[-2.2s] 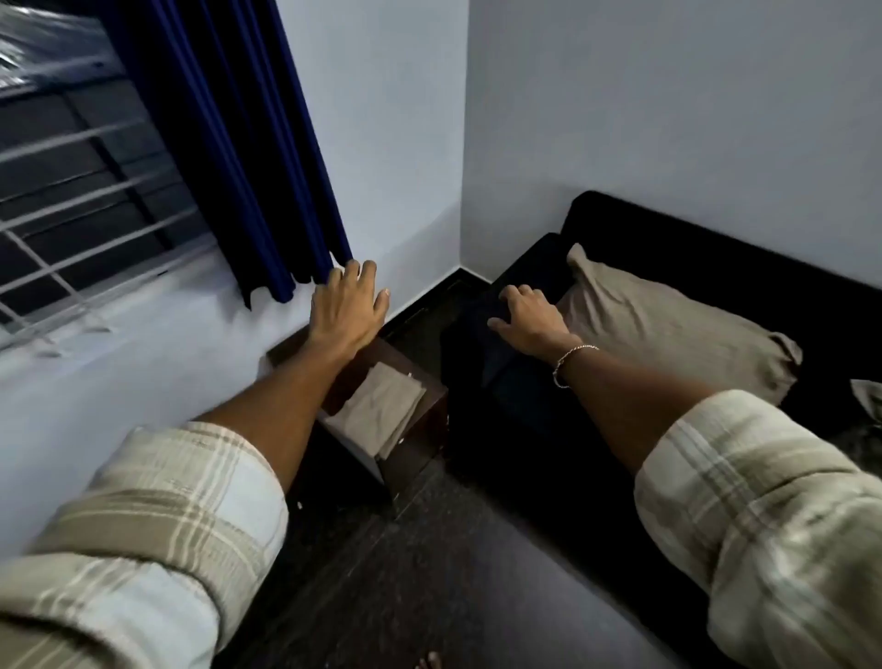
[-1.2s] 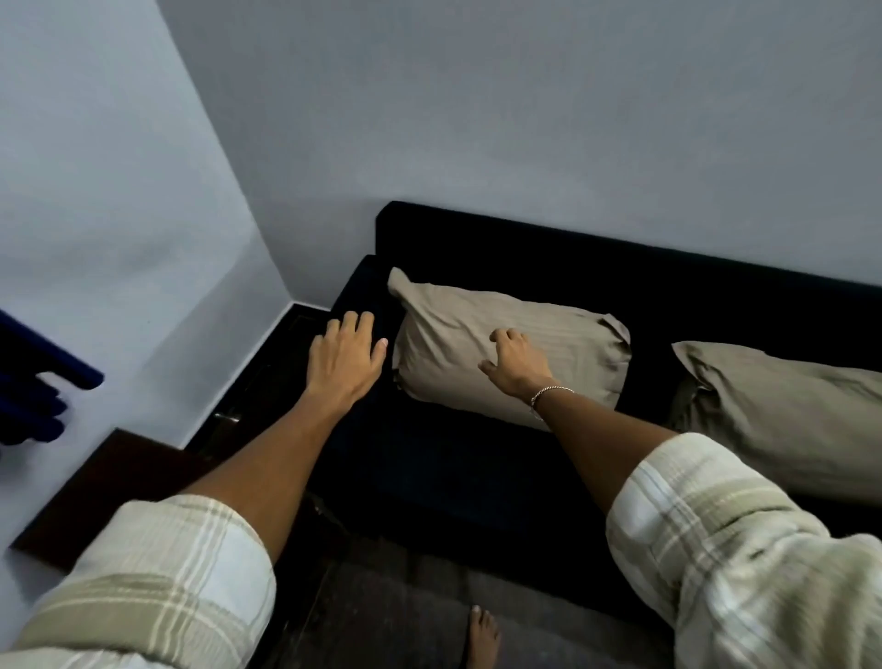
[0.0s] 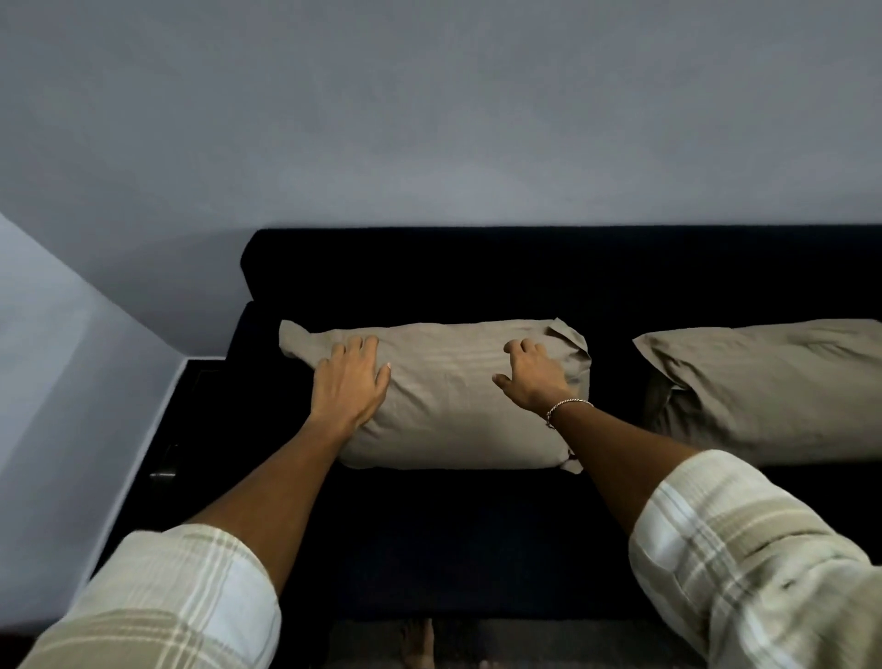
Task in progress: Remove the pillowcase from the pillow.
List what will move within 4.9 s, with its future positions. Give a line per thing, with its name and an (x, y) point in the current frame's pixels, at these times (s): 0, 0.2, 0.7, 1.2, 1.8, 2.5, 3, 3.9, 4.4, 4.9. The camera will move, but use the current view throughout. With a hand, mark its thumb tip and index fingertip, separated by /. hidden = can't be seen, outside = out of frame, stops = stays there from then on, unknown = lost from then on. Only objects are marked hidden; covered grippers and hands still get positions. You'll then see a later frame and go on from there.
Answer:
beige pillowcase: (449, 395) (449, 395) (442, 384) (438, 379) (480, 347) (454, 408) (443, 435) (445, 430) (451, 440) (376, 389)
green pillow: hidden hidden hidden hidden hidden (432, 315) (482, 352) (437, 348) (464, 364) (398, 303)
left hand: (388, 366)/(370, 352) (391, 363)/(377, 350) (421, 378)/(413, 354) (433, 366)/(413, 349) (428, 247)/(410, 235) (350, 321)/(363, 315) (376, 324)/(383, 309) (380, 406)/(380, 376) (330, 434)/(336, 415) (495, 415)/(492, 386)
right hand: (496, 374)/(511, 348) (486, 370)/(500, 346) (508, 380)/(553, 346) (509, 358)/(521, 359) (442, 309)/(436, 287) (456, 382)/(485, 359) (546, 405)/(529, 333) (461, 383)/(488, 343) (530, 372)/(548, 361) (417, 324)/(458, 312)

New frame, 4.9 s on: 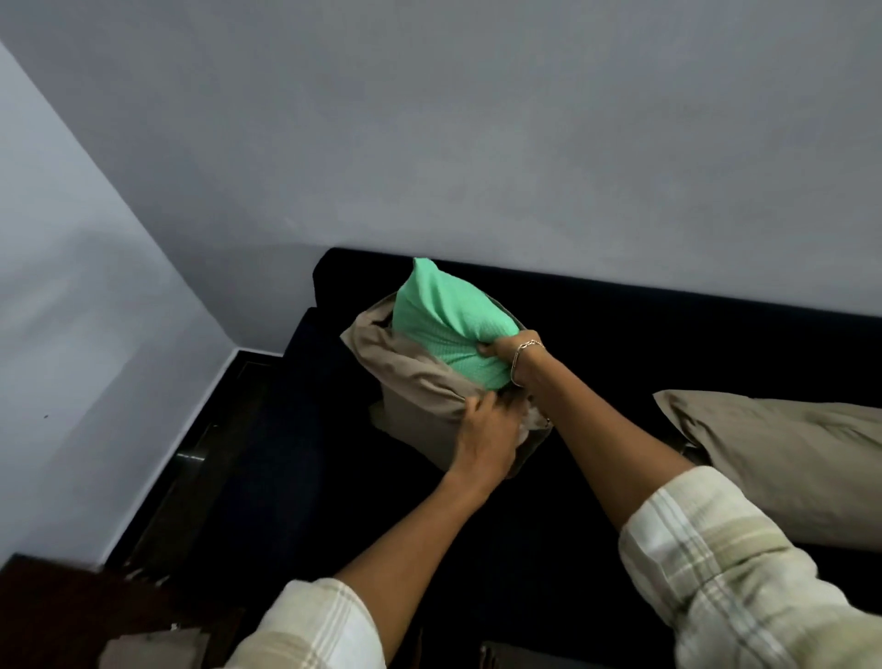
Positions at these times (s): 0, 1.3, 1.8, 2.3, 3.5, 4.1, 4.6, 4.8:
beige pillowcase: (425, 396) (487, 458) (485, 463) (519, 437) (501, 452) (453, 394) (460, 395) (459, 398)
green pillow: (452, 328) (490, 334) (495, 367) (538, 351) (545, 394) (574, 371) (548, 385) (558, 384)
left hand: (521, 433)/(522, 409) (444, 458)/(447, 460) (404, 336)/(400, 330) (441, 319)/(435, 307) (430, 375)/(448, 352) (513, 385)/(475, 356) (509, 456)/(487, 429) (489, 443)/(488, 428)
right hand: (466, 347)/(499, 343) (499, 310)/(521, 298) (507, 351)/(512, 336) (583, 315)/(575, 304) (549, 352)/(553, 356) (596, 316)/(631, 308) (573, 327)/(601, 323) (575, 330)/(604, 336)

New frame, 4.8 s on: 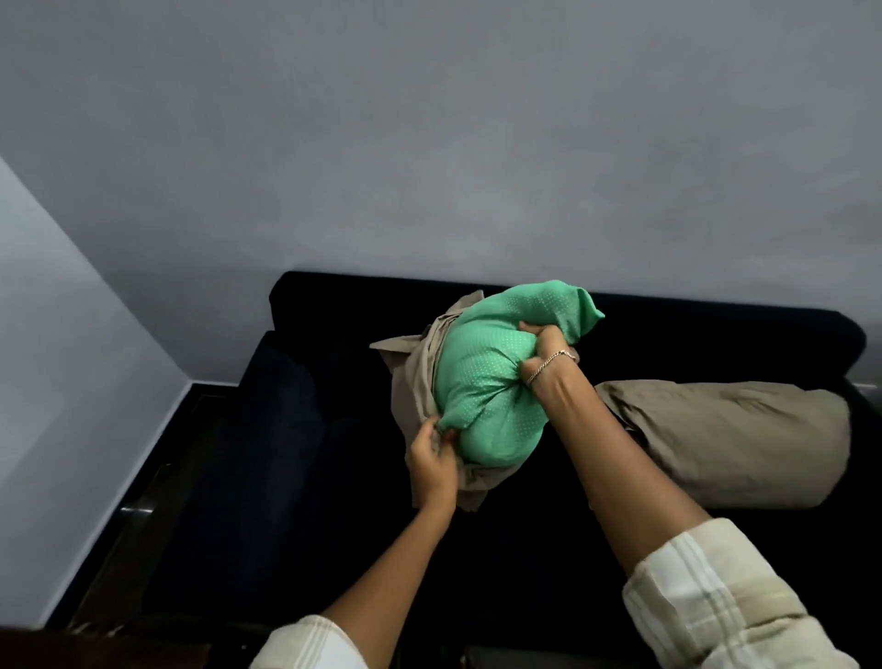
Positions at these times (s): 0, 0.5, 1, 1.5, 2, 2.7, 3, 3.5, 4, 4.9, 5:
beige pillowcase: (413, 393) (407, 450) (391, 447) (357, 462) (440, 476) (383, 394) (393, 374) (365, 354) (363, 343) (425, 379) (419, 397)
green pillow: (499, 372) (508, 378) (483, 412) (492, 403) (508, 420) (523, 394) (518, 368) (524, 354) (541, 365) (574, 432) (575, 439)
left hand: (443, 432)/(442, 418) (443, 349)/(443, 355) (397, 393)/(397, 379) (367, 373)/(352, 357) (444, 391)/(443, 380) (458, 346)/(445, 341) (418, 365)/(394, 342) (337, 330)/(335, 320) (388, 303)/(388, 300) (449, 291)/(469, 281) (429, 282)/(440, 280)
right hand: (508, 323)/(535, 328) (458, 406)/(492, 315) (468, 395)/(474, 384) (523, 375)/(518, 374) (483, 360)/(491, 364) (514, 357)/(526, 337) (510, 350)/(528, 323) (585, 343)/(610, 303) (546, 346)/(644, 349) (491, 385)/(486, 380) (501, 390)/(497, 385)

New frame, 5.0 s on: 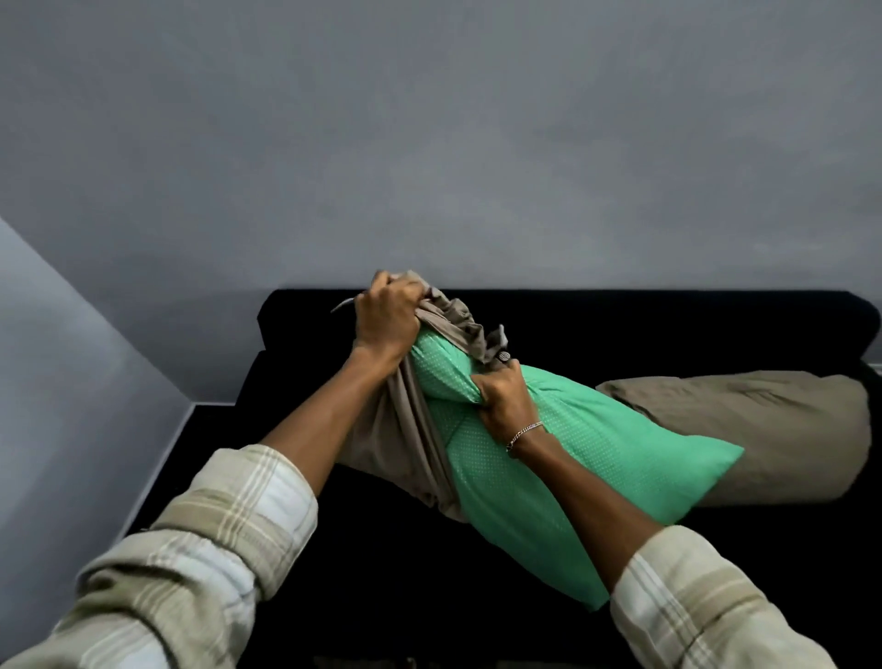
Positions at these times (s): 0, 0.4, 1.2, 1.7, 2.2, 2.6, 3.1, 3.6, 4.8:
beige pillowcase: (400, 421) (368, 417) (334, 458) (374, 449) (408, 424) (431, 397) (439, 428) (489, 381) outside
green pillow: (558, 462) (523, 422) (526, 423) (408, 446) stops
left hand: (402, 299)/(414, 296) (329, 327)/(327, 324) (308, 405)/(306, 410) (382, 390)/(363, 379) (322, 388)/(328, 376) (340, 345)/(332, 340) (463, 336)/(461, 316) (490, 420)/(465, 348) outside
right hand: (488, 405)/(482, 402) (517, 411)/(513, 416) (494, 401)/(499, 400) (367, 380)/(369, 376) (506, 376)/(480, 353) (560, 352)/(553, 345) (440, 384)/(441, 358) (536, 362)/(544, 340) outside

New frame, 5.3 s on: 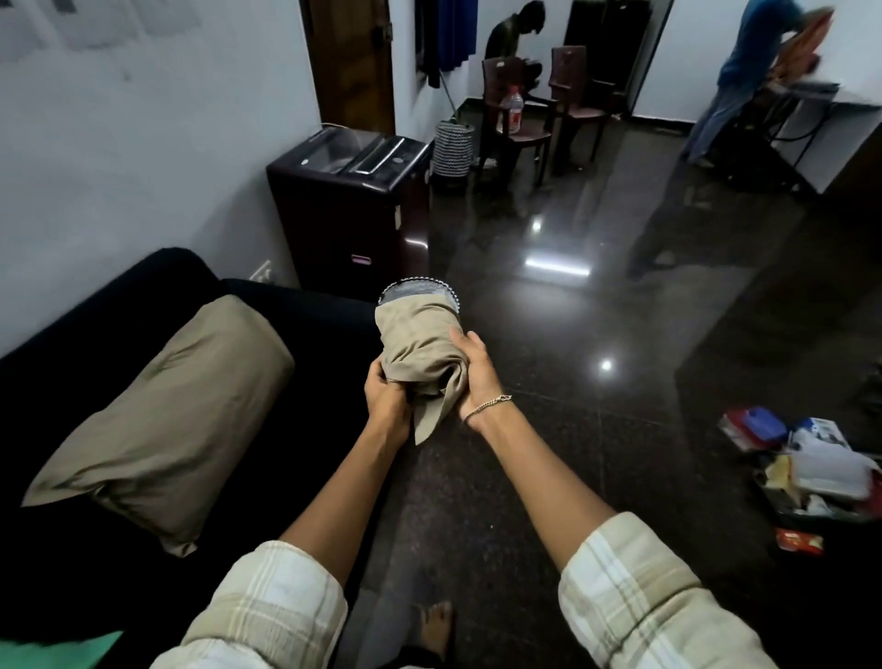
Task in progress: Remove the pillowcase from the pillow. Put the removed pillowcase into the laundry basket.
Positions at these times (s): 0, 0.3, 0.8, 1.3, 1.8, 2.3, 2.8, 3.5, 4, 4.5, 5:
beige pillowcase: (420, 352) (445, 305) (448, 242) (454, 232) (442, 245) (431, 268) (431, 268) hidden hidden hidden hidden
beige pillowcase: (172, 421) (172, 421) (172, 421) (172, 421) (172, 421) (172, 421) (172, 421) (172, 421) (172, 421) (199, 407) (191, 397)
left hand: (415, 357)/(405, 351) (455, 311)/(432, 302) (428, 230)/(415, 231) (451, 249)/(425, 239) (436, 254)/(421, 250) (429, 262)/(421, 260) (405, 254)/(400, 250) (260, 330)/(248, 326) (187, 390)/(174, 389) (200, 396)/(177, 408) (209, 350)/(187, 368)
right hand: (442, 331)/(448, 334) (453, 297)/(467, 295) (457, 236)/(457, 244) (460, 228)/(473, 231) (443, 244)/(451, 245) (441, 260)/(440, 257) (423, 251)/(419, 248) (279, 304)/(275, 303) (232, 336)/(236, 323) (230, 345)/(245, 320) (211, 326)/(212, 318)

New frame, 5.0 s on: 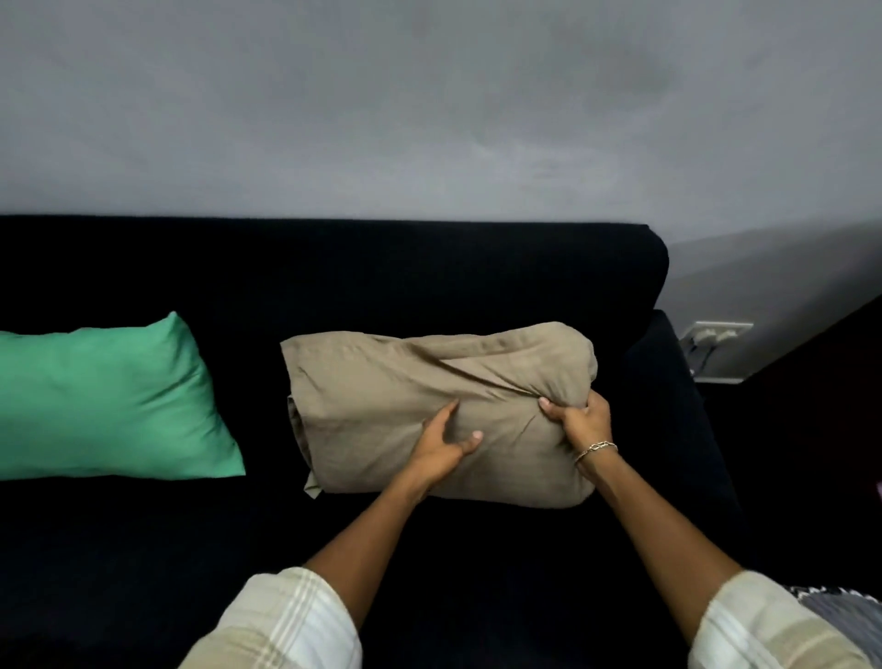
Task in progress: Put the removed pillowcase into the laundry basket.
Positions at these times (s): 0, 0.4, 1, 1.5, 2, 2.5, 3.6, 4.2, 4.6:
beige pillowcase: (448, 414) (505, 395) (497, 453) (490, 486) (479, 491) (473, 510) (492, 512) (437, 451) (431, 449)
purple dotted pillow: hidden (533, 330) (480, 387) (531, 412) (492, 415) (486, 438) (527, 396) (548, 380) (546, 365)
left hand: (485, 437)/(458, 410) (432, 331)/(420, 360) (412, 427)/(406, 428) (389, 447)/(359, 410) (409, 425)/(367, 414) (365, 461)/(358, 440) (415, 434)/(400, 381) (508, 580)/(518, 544) (521, 560)/(527, 566)
right hand: (535, 403)/(552, 393) (471, 384)/(479, 368) (438, 516)/(452, 437) (622, 469)/(646, 388) (577, 451)/(580, 392) (563, 501)/(610, 400) (532, 410)/(540, 375) (532, 343)/(559, 323) (532, 327)/(562, 310)

